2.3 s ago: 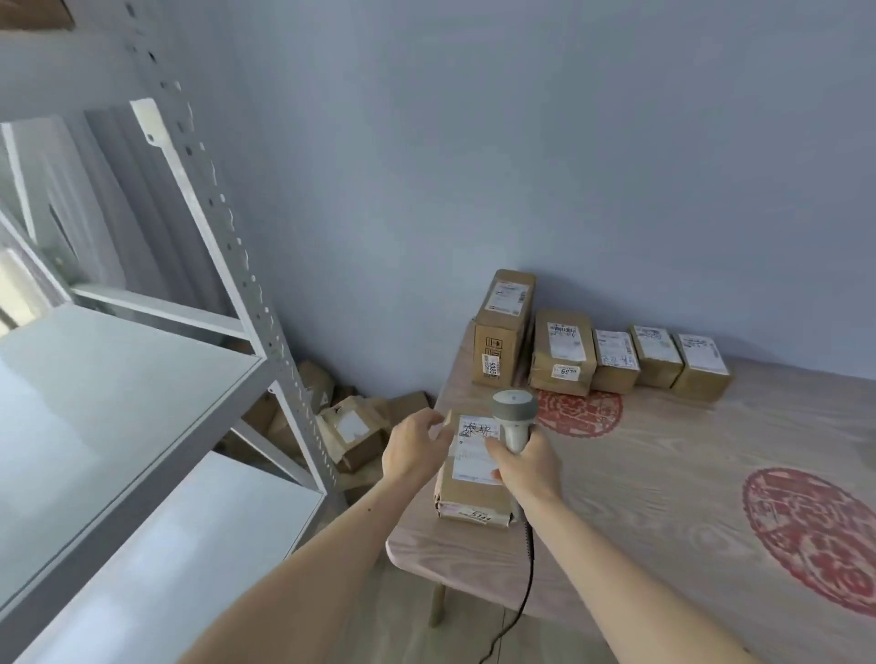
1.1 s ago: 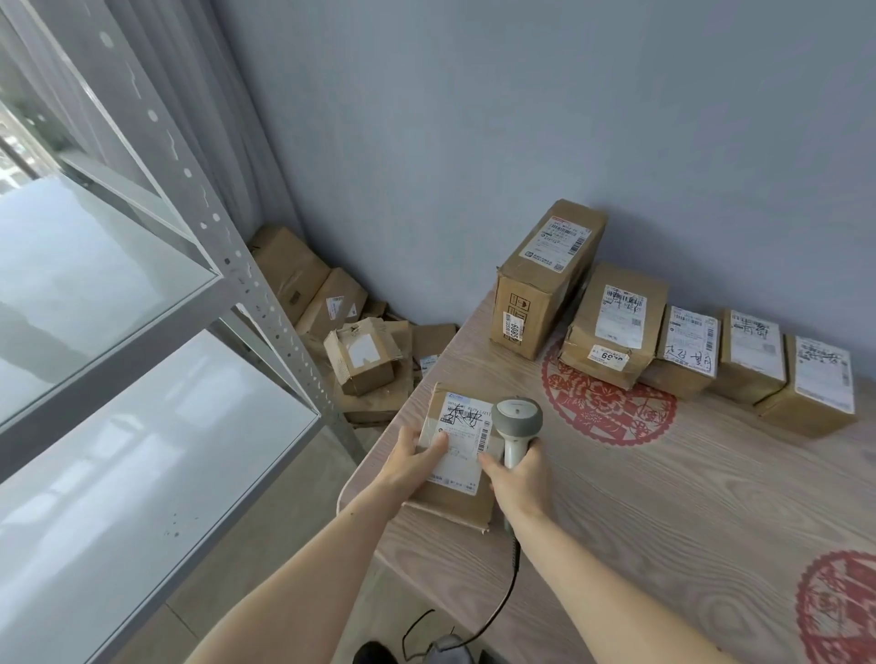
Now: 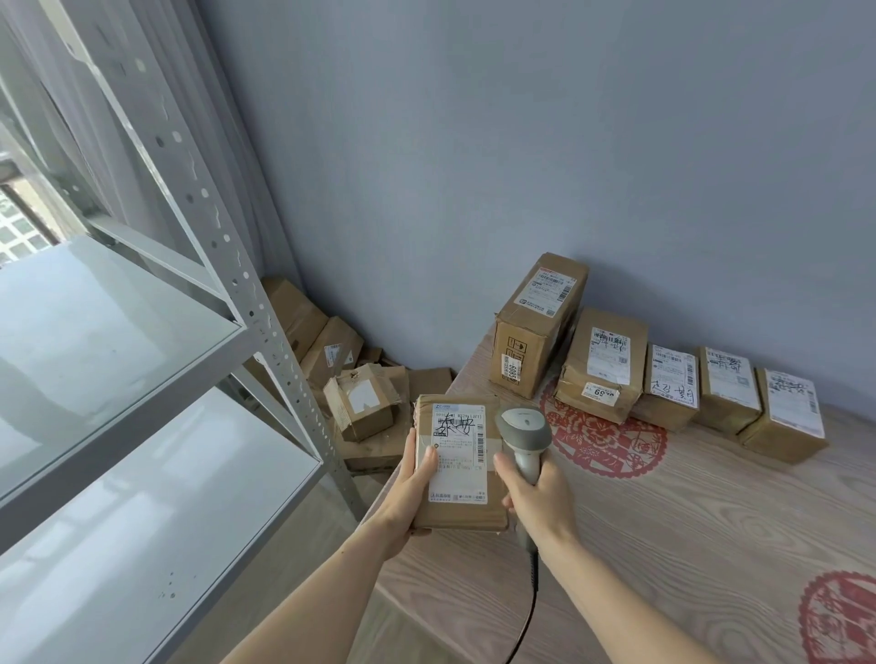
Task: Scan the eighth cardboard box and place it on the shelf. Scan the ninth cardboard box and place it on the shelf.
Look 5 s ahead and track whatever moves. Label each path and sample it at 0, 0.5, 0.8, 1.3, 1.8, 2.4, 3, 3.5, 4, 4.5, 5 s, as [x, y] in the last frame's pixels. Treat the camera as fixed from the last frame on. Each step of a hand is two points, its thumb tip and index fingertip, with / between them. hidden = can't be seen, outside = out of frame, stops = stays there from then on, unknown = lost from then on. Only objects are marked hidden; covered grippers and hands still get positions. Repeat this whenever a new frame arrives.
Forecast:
gray corded barcode scanner: [526, 449] [491, 465] [479, 460] [481, 462] [483, 459] [420, 445] [69, 534] outside outside outside outside
flat cardboard box with 5144 sticker: [460, 461] [454, 455] [451, 451] [453, 454] [449, 452] [335, 493] outside outside outside hidden hidden
right hand: [498, 455]/[506, 458] [480, 475]/[469, 485] [468, 468]/[456, 479] [469, 469]/[457, 483] [471, 465]/[457, 470] [384, 477]/[401, 461] outside/[49, 531] outside outside unknown

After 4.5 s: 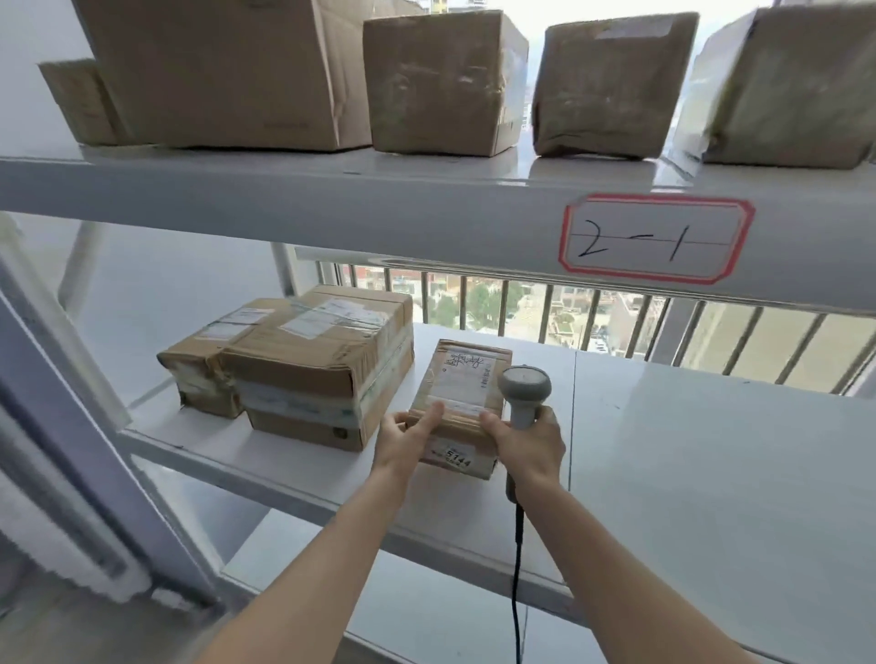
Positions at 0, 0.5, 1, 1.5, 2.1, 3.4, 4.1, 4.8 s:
gray corded barcode scanner: [523, 405] [490, 402] [508, 416] [736, 526] outside hidden hidden hidden
flat cardboard box with 5144 sticker: [460, 407] [430, 402] [432, 404] [452, 414] hidden hidden hidden hidden
left hand: [442, 406]/[419, 416] [426, 400]/[404, 411] [415, 414]/[378, 424] [595, 495]/[582, 492] outside unknown
right hand: [484, 410]/[514, 410] [455, 406]/[485, 410] [476, 410]/[502, 426] [688, 509]/[712, 528] outside unknown

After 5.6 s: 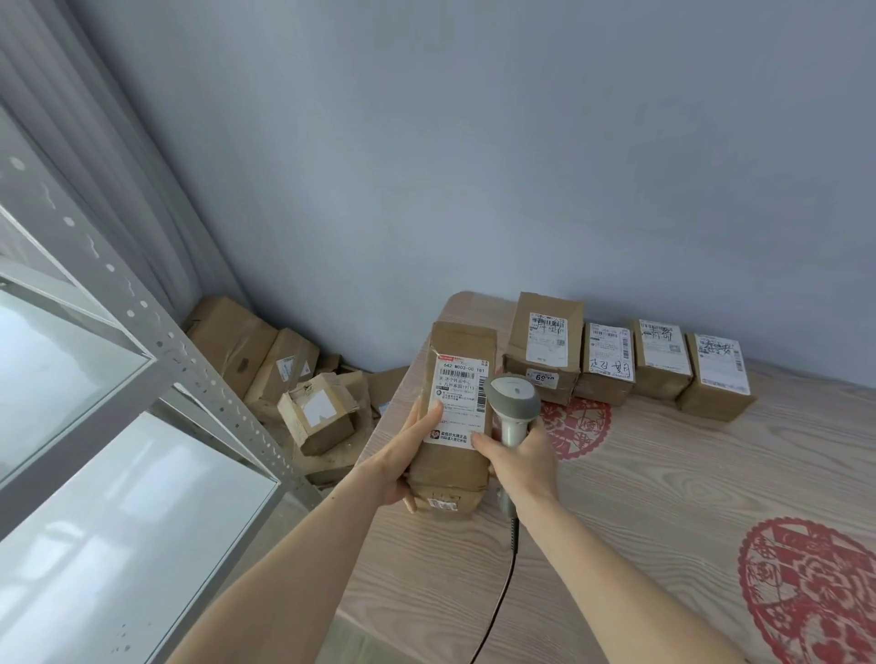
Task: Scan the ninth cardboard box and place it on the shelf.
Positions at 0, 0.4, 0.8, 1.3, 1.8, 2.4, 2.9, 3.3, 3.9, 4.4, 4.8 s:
gray corded barcode scanner: [513, 416] [511, 405] [500, 407] [457, 422] [449, 426] [435, 400] [325, 437] [143, 519] outside hidden hidden
tall narrow cardboard box: [454, 415] [447, 403] [441, 397] [430, 396] [429, 400] [373, 393] [208, 434] outside hidden hidden hidden
left hand: [442, 402]/[444, 410] [438, 407]/[443, 404] [430, 406]/[432, 395] [427, 407]/[419, 386] [427, 411]/[419, 389] [362, 405]/[358, 383] [213, 442]/[205, 420] outside unknown
right hand: [470, 438]/[496, 416] [465, 428]/[494, 406] [468, 414]/[473, 414] [443, 428]/[428, 446] [437, 431]/[418, 449] [397, 410]/[410, 412] [260, 483]/[298, 446] [65, 607]/[107, 554] unknown

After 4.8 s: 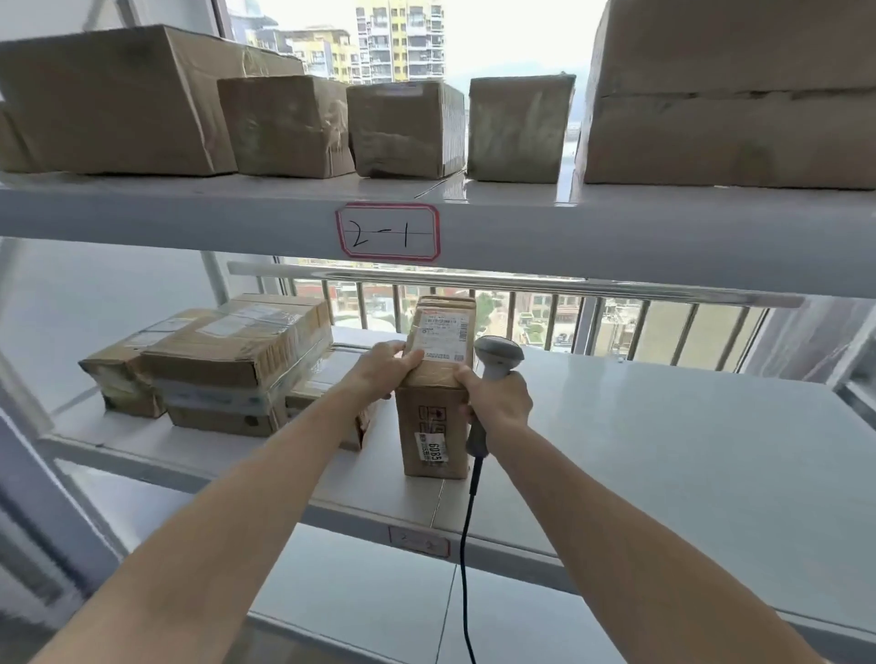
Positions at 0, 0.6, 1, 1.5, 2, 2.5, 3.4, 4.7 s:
gray corded barcode scanner: [495, 370] [474, 360] [496, 367] [683, 465] outside hidden hidden hidden
left hand: [421, 348]/[419, 355] [407, 334]/[404, 339] [411, 319]/[402, 307] [611, 384]/[605, 366] outside unknown
right hand: [456, 361]/[480, 380] [436, 349]/[461, 370] [465, 349]/[490, 373] [642, 443]/[674, 464] outside unknown

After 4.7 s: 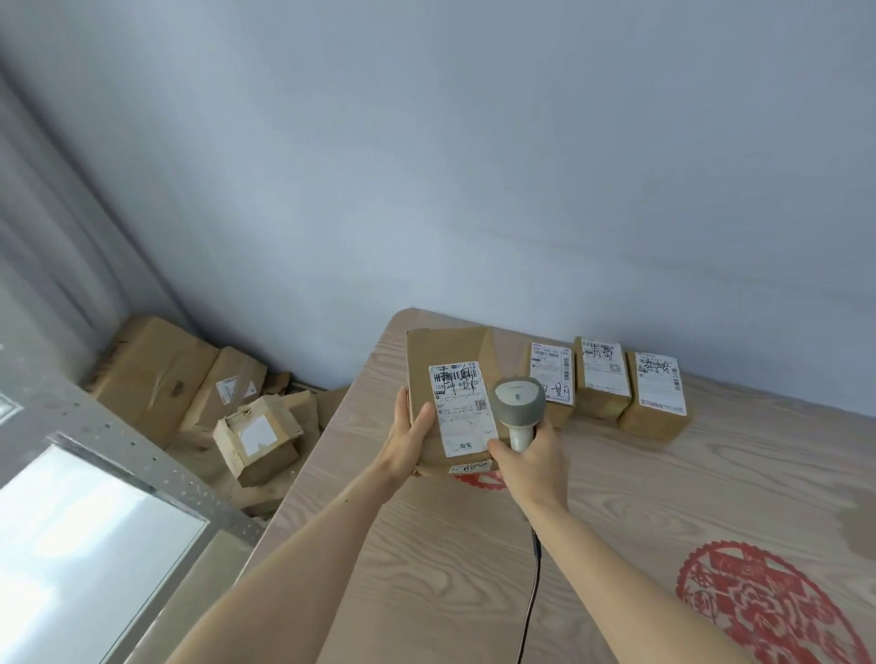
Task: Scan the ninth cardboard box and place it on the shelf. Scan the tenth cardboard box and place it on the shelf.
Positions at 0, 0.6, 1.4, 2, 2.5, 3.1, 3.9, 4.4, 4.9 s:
gray corded barcode scanner: [520, 418] [485, 467] [420, 507] [419, 502] [373, 462] [95, 563] outside outside outside
wide cardboard box with 60 sticker: [453, 400] [409, 435] [403, 431] [397, 430] [318, 437] outside outside outside outside
left hand: [432, 401]/[417, 384] [375, 453]/[354, 411] [372, 458]/[351, 416] [364, 460]/[345, 414] [275, 477]/[252, 435] outside unknown
right hand: [489, 444]/[509, 426] [463, 484]/[462, 488] [400, 521]/[392, 538] [398, 515]/[395, 529] [335, 493]/[351, 491] [19, 647]/[82, 578] outside unknown

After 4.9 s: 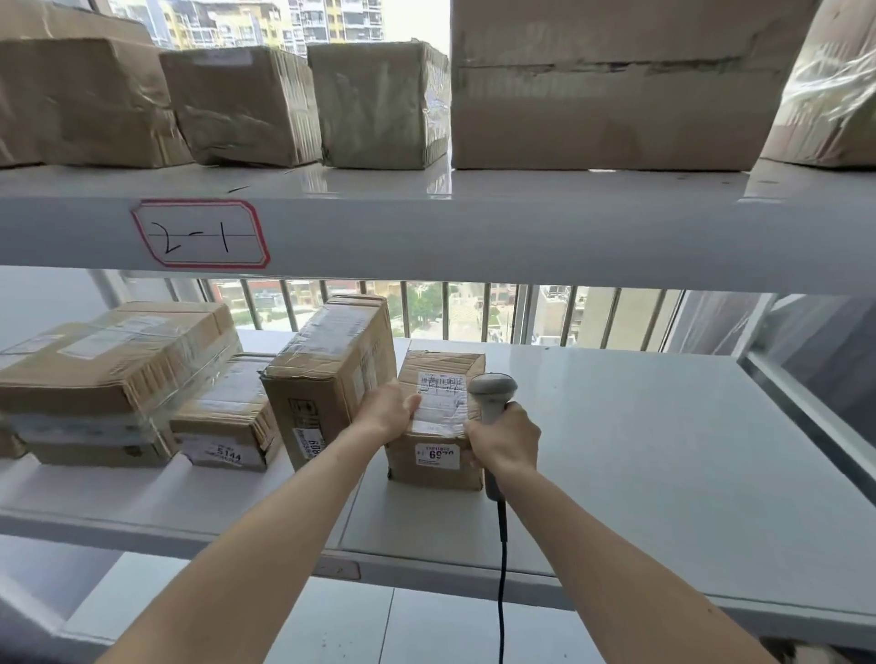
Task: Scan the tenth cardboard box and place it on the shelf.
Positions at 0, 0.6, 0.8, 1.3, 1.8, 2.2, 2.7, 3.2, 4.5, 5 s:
gray corded barcode scanner: [491, 403] [530, 409] [600, 433] outside hidden hidden hidden hidden hidden hidden
left hand: [417, 394]/[403, 393] [459, 372]/[453, 347] [540, 387]/[532, 359] outside outside unknown
right hand: [465, 420]/[483, 422] [505, 414]/[522, 426] [573, 435]/[587, 450] outside unknown

